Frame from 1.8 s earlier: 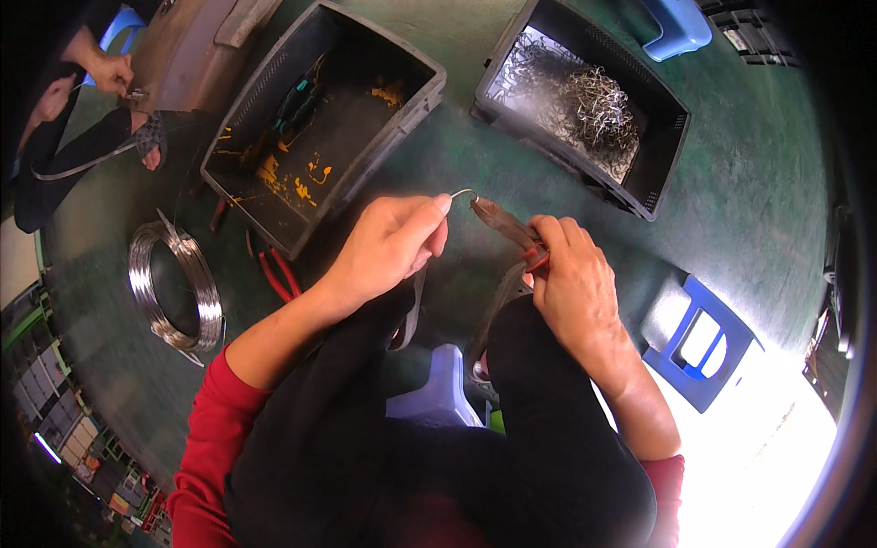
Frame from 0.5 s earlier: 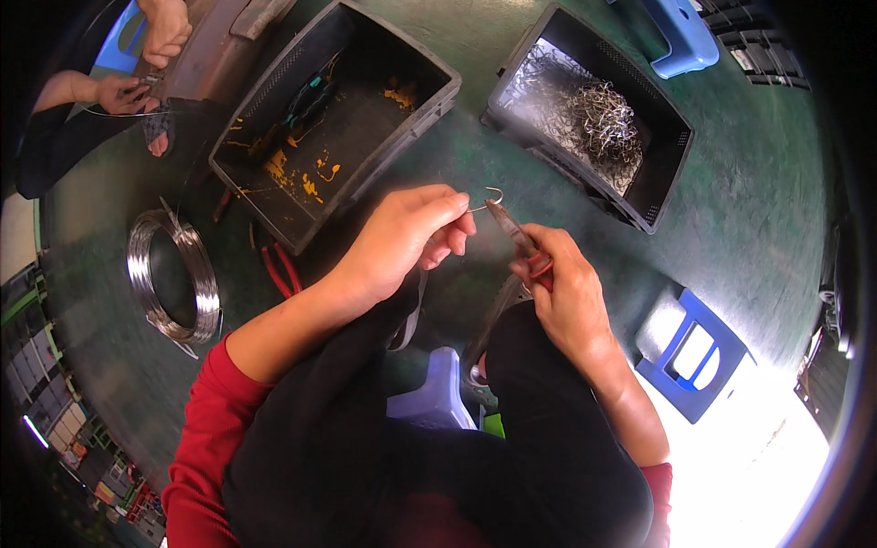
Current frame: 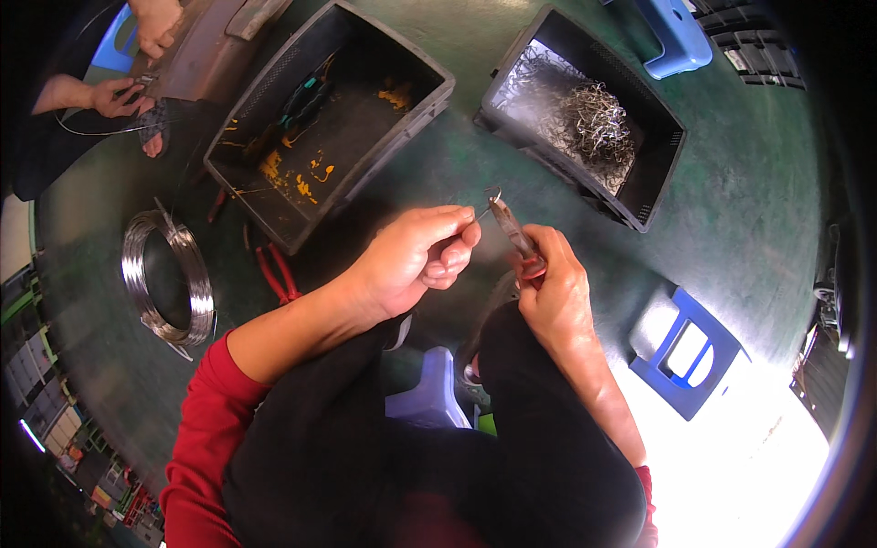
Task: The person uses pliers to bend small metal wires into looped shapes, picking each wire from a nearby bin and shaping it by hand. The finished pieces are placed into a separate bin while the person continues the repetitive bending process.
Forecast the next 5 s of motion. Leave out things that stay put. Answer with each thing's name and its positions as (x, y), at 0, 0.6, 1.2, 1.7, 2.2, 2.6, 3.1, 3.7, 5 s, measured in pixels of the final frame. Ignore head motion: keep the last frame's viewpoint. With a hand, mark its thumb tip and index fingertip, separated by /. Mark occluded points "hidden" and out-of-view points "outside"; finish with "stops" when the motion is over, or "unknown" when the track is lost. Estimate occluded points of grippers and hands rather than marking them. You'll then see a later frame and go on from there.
red-handled pliers: (523, 249) (543, 247) (530, 252) (534, 254) (529, 258) (524, 256) (522, 252) (528, 269) (519, 276)
small bent wire hook: (489, 207) (520, 193) (495, 189) (500, 197) (495, 202) (492, 211) (494, 208) (485, 200) (484, 227)
left hand: (467, 210)/(466, 243) (491, 203)/(493, 243) (467, 207)/(462, 211) (467, 212)/(468, 205) (461, 217)/(463, 208) (464, 204)/(463, 237) (474, 210)/(475, 252) (463, 213)/(454, 252) (457, 244)/(494, 229)
right hand: (516, 261)/(523, 237) (527, 262)/(536, 232) (514, 270)/(522, 247) (518, 273)/(524, 257) (511, 278)/(518, 263) (509, 277)/(518, 257) (513, 266)/(520, 242) (514, 290)/(511, 267) (497, 290)/(503, 270)

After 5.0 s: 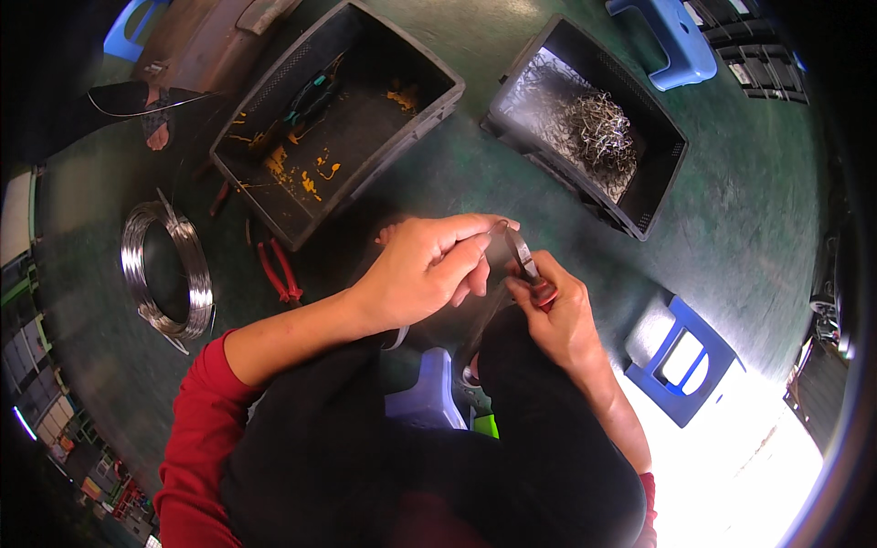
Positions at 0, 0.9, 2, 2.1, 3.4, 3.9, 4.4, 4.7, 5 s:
red-handled pliers: (532, 274) (533, 264) (546, 269) (552, 266) (538, 316) (528, 309) (520, 313) (518, 309) (518, 303)
small bent wire hook: (503, 226) (496, 198) hidden hidden hidden hidden hidden hidden hidden
left hand: (480, 240)/(513, 228) (486, 208)/(506, 203) (569, 100)/(558, 70) (563, 72)/(551, 22) unknown
right hand: (511, 287)/(518, 268) (516, 281)/(519, 262) (539, 286)/(545, 267) (543, 288)/(549, 268) (531, 341)/(543, 326) (524, 338)/(536, 326) (513, 337)/(525, 324) (513, 339)/(528, 319) (514, 332)/(528, 301)

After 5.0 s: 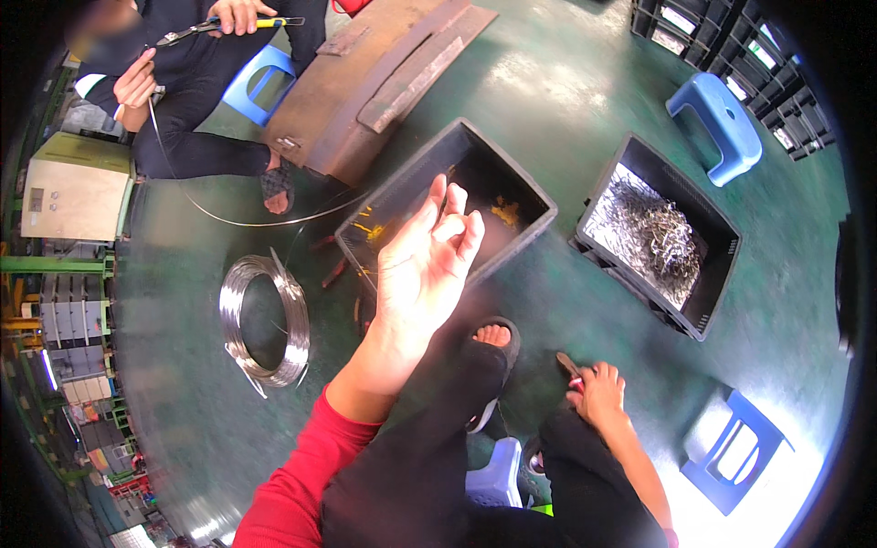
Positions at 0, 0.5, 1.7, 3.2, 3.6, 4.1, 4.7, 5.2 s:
red-handled pliers: (575, 377) hidden hidden (592, 351) stops
left hand: (417, 204)/(451, 179) (575, 254)/(562, 210) (603, 268)/(578, 211) (575, 262)/(583, 242) (577, 261)/(579, 240) (593, 271)/(575, 231) (604, 285)/(587, 234) (598, 284)/(580, 234)
right hand: (571, 394)/(582, 373) (591, 301)/(592, 291) (605, 294)/(596, 290) (607, 297)/(605, 291) (610, 292)/(603, 289) (609, 296)/(604, 288) stops

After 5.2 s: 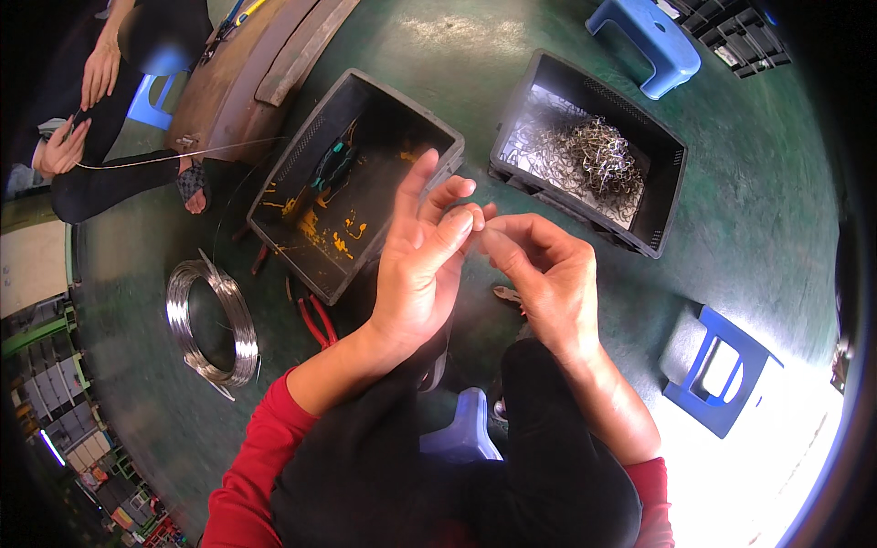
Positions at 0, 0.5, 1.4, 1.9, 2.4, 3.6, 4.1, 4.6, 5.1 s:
red-handled pliers: (518, 299) (518, 299) (518, 299) (518, 299) (518, 299) (530, 275) (500, 293) (500, 306) (507, 320)
small bent wire hook: hidden hidden hidden hidden hidden (428, 186) (453, 240) (455, 260) (468, 275)
left hand: (461, 220)/(432, 154) (469, 229)/(445, 172) (474, 221)/(440, 163) (470, 226)/(448, 180) (344, 162)/(350, 150) (414, 193)/(422, 185) (435, 242)/(457, 240) (439, 255)/(461, 256) (442, 277)/(468, 275)
right hand: (489, 241)/(484, 230) (507, 235)/(509, 230) (496, 242)/(500, 236) (504, 245)/(508, 241) (515, 262)/(515, 255) (526, 292)/(529, 267) (500, 321)/(492, 290) (500, 334)/(492, 307) (490, 342)/(488, 330)

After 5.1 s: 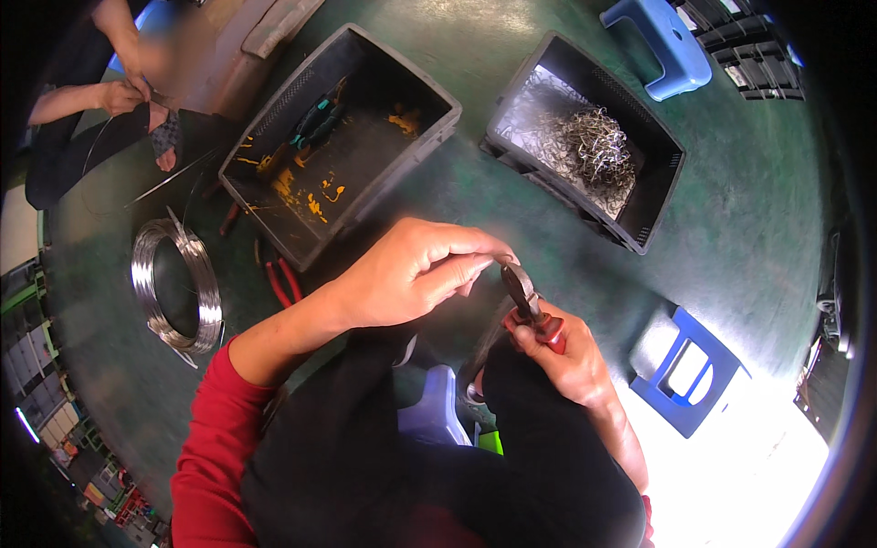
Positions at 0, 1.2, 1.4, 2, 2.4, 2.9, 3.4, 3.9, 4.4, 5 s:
red-handled pliers: (534, 314) (550, 313) (556, 309) (558, 296) (531, 305) (547, 303) (548, 287) (543, 289) (547, 290) (550, 299)
small bent wire hook: (499, 259) (523, 266) (531, 263) (534, 250) (492, 183) (515, 197) (507, 224) (506, 235) (511, 238) (522, 254)
left hand: (478, 259)/(507, 259) (500, 271)/(518, 266) (508, 273)/(527, 266) (515, 264)/(532, 253) (483, 191)/(501, 191) (503, 202)/(521, 199) (489, 223)/(499, 230) (490, 234)/(509, 236) (499, 248)/(524, 245) (508, 270)/(529, 267)
right hand: (512, 338)/(507, 322) (531, 320)/(535, 312) (538, 315)/(547, 297) (547, 311)/(553, 284) (540, 313)/(491, 320) (563, 306)/(498, 334) (538, 305)/(543, 285) (532, 313)/(527, 291) (530, 307)/(537, 301) (538, 313)/(544, 295)

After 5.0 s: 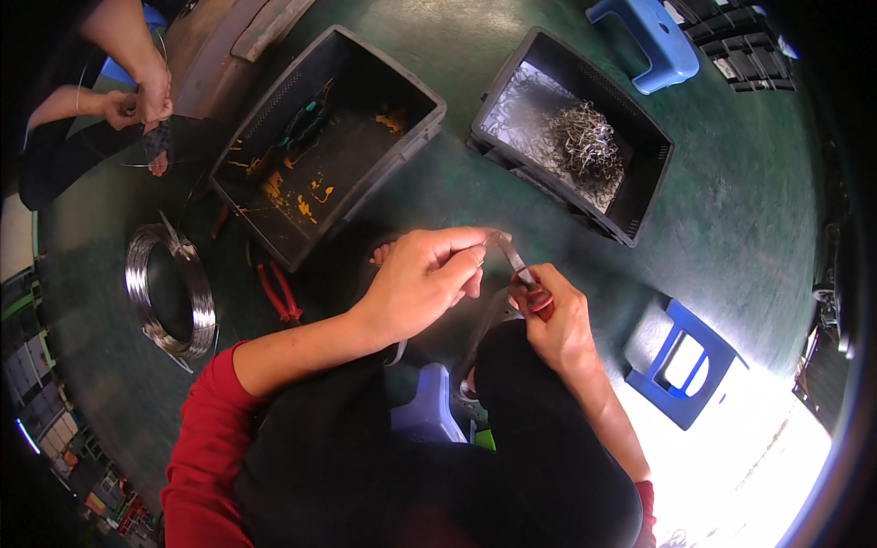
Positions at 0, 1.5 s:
left hand: (479, 251)/(502, 248) (484, 111)/(483, 101)

